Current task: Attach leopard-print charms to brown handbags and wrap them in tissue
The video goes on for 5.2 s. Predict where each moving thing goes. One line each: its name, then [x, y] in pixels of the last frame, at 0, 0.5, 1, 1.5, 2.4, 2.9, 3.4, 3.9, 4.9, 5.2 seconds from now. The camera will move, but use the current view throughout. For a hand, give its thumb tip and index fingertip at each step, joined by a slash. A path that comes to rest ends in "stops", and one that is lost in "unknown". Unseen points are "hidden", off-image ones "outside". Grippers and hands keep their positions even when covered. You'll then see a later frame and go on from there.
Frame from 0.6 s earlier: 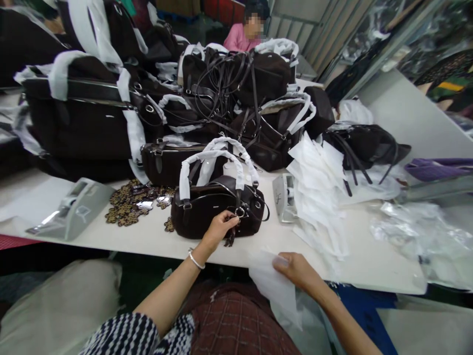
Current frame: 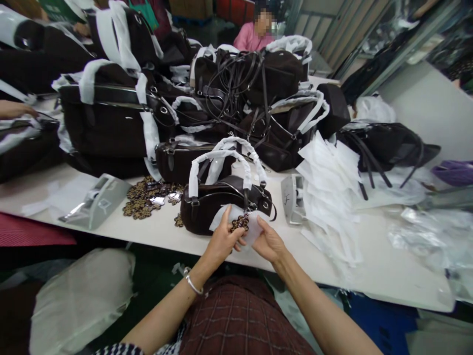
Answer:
leopard-print charm with braided strap: [239, 224] [244, 234] [248, 235] [249, 242] [250, 245] [244, 243] [236, 239] [227, 235] stops
white tissue sheet: [239, 227] [242, 224] [252, 220] [252, 223] [240, 236] [234, 233] [242, 240] [235, 247] stops
left hand: [245, 228]/[229, 206] [234, 237]/[221, 215] [243, 239]/[239, 218] [245, 240]/[239, 218] [230, 257]/[228, 249] [233, 257]/[216, 229] [233, 237]/[232, 220] [225, 228]/[230, 236] [229, 228]/[235, 226] [213, 215]/[234, 227]
right hand: [256, 216]/[248, 217] [246, 222]/[246, 218] [247, 221]/[247, 220] [244, 224]/[243, 222] [245, 214]/[246, 215] [241, 213]/[244, 213] [242, 214]/[244, 215] [240, 210]/[243, 214] stops

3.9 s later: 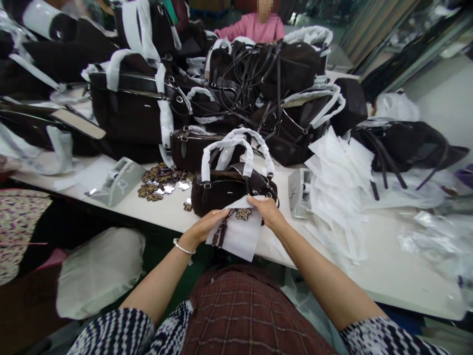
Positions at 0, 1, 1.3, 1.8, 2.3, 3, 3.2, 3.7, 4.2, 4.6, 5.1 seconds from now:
leopard-print charm with braided strap: [233, 218] [234, 220] [231, 219] [245, 215] [244, 216] [241, 232] [241, 235] [238, 233] [235, 231] [236, 234] [243, 233]
white tissue sheet: [239, 229] [241, 229] [238, 227] [245, 224] [250, 206] [246, 212] [249, 211] [247, 211] [243, 214] [241, 212] [241, 210]
left hand: [232, 210]/[235, 219] [236, 210]/[241, 211] [221, 198]/[240, 211] [244, 208]/[241, 211] [242, 204]/[244, 206] [244, 204]/[245, 208] stops
right hand: [247, 197]/[249, 201] [246, 197]/[250, 201] [246, 197]/[250, 201] [247, 199]/[251, 204] [246, 207]/[248, 208] [248, 208]/[250, 212] [249, 210]/[251, 216] [251, 213]/[252, 215] [254, 206]/[248, 206] [244, 199]/[244, 201] [243, 198]/[244, 199]

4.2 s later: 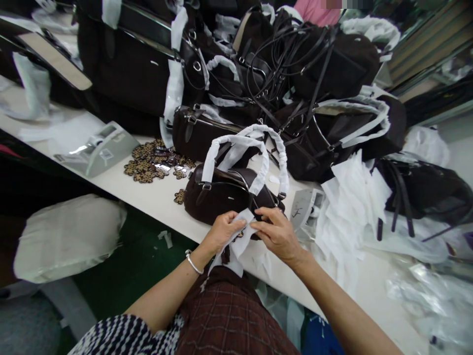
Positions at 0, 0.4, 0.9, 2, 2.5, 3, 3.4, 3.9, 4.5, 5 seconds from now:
leopard-print charm with braided strap: [228, 250] [228, 255] [235, 254] [238, 253] [232, 253] [237, 257] [237, 255] [236, 256] [230, 256] [223, 256]
white tissue sheet: [241, 233] [240, 229] [239, 225] [239, 231] [238, 229] [242, 233] [241, 233] [243, 229] [243, 226] [238, 223]
pile of white tissue sheets: [352, 209] [352, 209] [352, 209] [352, 209] [352, 209] [361, 203] [352, 206] stops
piece of clear tape: hidden hidden hidden hidden hidden hidden [322, 234] [325, 246] [291, 245] [241, 213]
right hand: [257, 227]/[249, 225] [246, 215]/[245, 216] [245, 212]/[246, 213] [242, 207]/[244, 209] [343, 239]/[334, 238] [328, 218]/[331, 215] [329, 233]/[320, 236] [331, 245]/[327, 247] [293, 250]/[290, 248] [243, 213]/[247, 212]

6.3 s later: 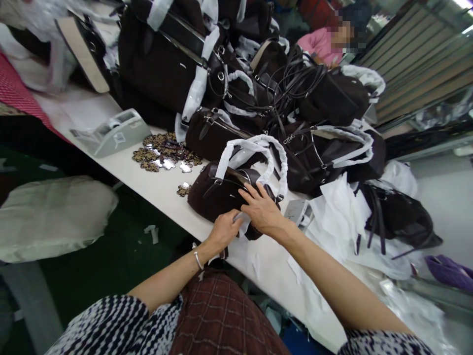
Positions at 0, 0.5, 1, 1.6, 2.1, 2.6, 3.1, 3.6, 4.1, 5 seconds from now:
white tissue sheet: [242, 223] [241, 221] [241, 225] [237, 233] [231, 238] [234, 237] stops
left hand: [241, 218]/[243, 218] [242, 217]/[237, 208] [240, 220]/[239, 218] [230, 239]/[229, 238] [234, 232]/[234, 235] [232, 232]/[231, 229] [229, 243]/[233, 245] [233, 251]/[231, 258] [237, 251]/[236, 247] [235, 253]/[231, 255]
right hand: [247, 211]/[241, 209] [251, 214]/[251, 224] [239, 235]/[241, 232] [226, 246]/[229, 246] [258, 234]/[241, 230] [248, 227]/[230, 223] [249, 225]/[230, 225] [240, 225]/[235, 217] [242, 220]/[237, 219] [239, 218]/[237, 218]

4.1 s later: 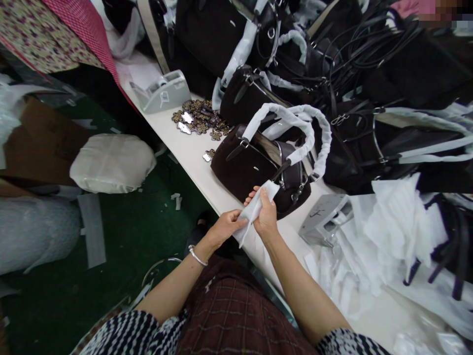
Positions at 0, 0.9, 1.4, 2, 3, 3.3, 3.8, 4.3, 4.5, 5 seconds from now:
piece of clear tape: hidden hidden hidden hidden hidden hidden hidden hidden [335, 237] [317, 261]
left hand: [250, 220]/[249, 218] [247, 222]/[243, 223] [244, 220]/[241, 209] [248, 226]/[249, 216] [248, 227]/[255, 222] [250, 227]/[246, 215] [250, 228]/[248, 218] stops
right hand: [263, 188]/[256, 189] [260, 187]/[257, 189] [259, 185]/[256, 189] [257, 205]/[256, 199] [262, 211]/[255, 209] [259, 207]/[257, 202] [324, 230]/[308, 225] [343, 239]/[334, 241] [338, 235]/[334, 237] [327, 256]/[328, 262]

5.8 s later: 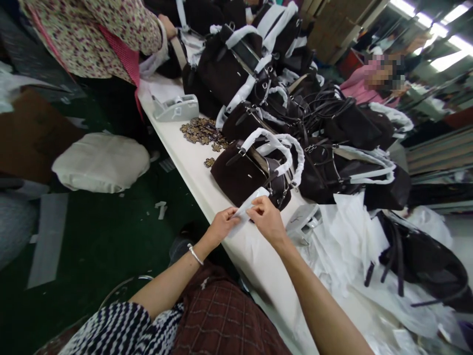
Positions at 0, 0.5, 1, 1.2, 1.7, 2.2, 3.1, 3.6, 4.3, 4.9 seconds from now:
piece of clear tape: hidden hidden hidden hidden hidden hidden [290, 247] [247, 230] [234, 220] hidden
left hand: [243, 220]/[244, 215] [243, 221]/[244, 215] [243, 220]/[243, 214] [243, 219]/[246, 215] [241, 219]/[246, 214] [240, 220]/[236, 224] [240, 224]/[238, 225] stops
right hand: [248, 210]/[251, 204] [247, 208]/[258, 207] [258, 209]/[258, 209] [255, 210]/[254, 211] [247, 202]/[253, 203] [315, 233]/[314, 235] [299, 241]/[298, 247] [248, 228]/[253, 220] [236, 219]/[244, 221] [251, 226]/[251, 228]

